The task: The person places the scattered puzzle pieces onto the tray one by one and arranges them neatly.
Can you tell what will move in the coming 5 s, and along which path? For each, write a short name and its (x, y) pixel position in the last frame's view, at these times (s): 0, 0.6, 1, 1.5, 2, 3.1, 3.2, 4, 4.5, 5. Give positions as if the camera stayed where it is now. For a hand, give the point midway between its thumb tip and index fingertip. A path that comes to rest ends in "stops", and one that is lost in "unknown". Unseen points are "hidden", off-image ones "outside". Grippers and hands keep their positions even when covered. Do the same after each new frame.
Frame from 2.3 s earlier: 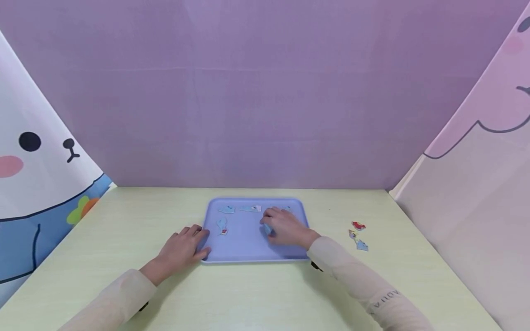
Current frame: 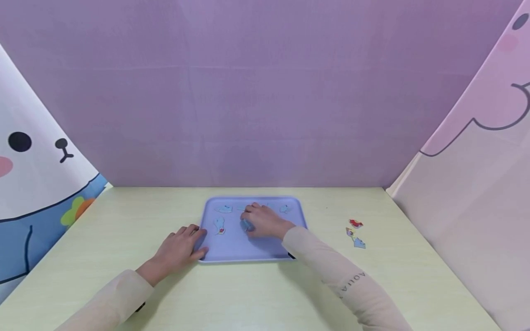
right hand: (242, 227) (258, 229) (274, 232) (297, 232) (321, 233) (351, 239) (351, 239) (352, 240) (352, 241) (346, 237)

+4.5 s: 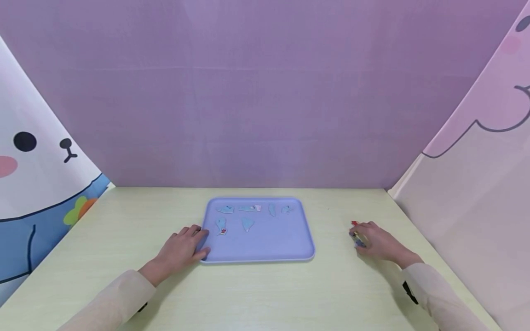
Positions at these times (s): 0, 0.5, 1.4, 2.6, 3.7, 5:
yellow and blue puzzle piece: (358, 239) (353, 236) (329, 231) (288, 233) (275, 229) (274, 228)
right hand: (354, 242) (347, 238) (324, 232) (283, 234) (268, 232) (288, 227)

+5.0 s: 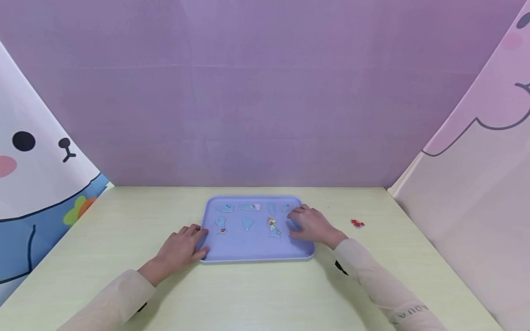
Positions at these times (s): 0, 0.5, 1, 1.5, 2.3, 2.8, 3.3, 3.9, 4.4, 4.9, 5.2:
red puzzle piece: (357, 223) (357, 223) (357, 223) (357, 223) (357, 223) (357, 223) (357, 223) (355, 222) (355, 222) (351, 223) (344, 223)
right hand: (288, 226) (305, 224) (322, 223) (339, 223) (354, 225) (356, 226) (354, 226) (353, 225) (354, 225) (350, 225) (343, 226)

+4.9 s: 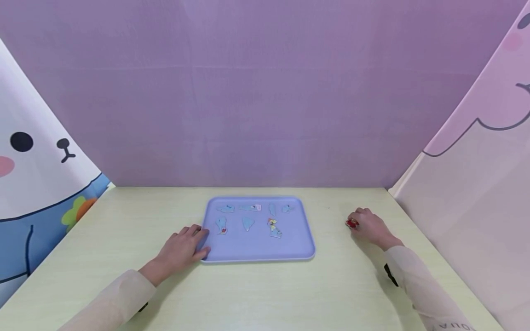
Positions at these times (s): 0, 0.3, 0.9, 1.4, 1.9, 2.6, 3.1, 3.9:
red puzzle piece: (352, 223) (345, 224) (331, 224) (316, 223) (300, 225) (292, 225) stops
right hand: (350, 226) (343, 226) (329, 227) (313, 226) (298, 229) (289, 229) stops

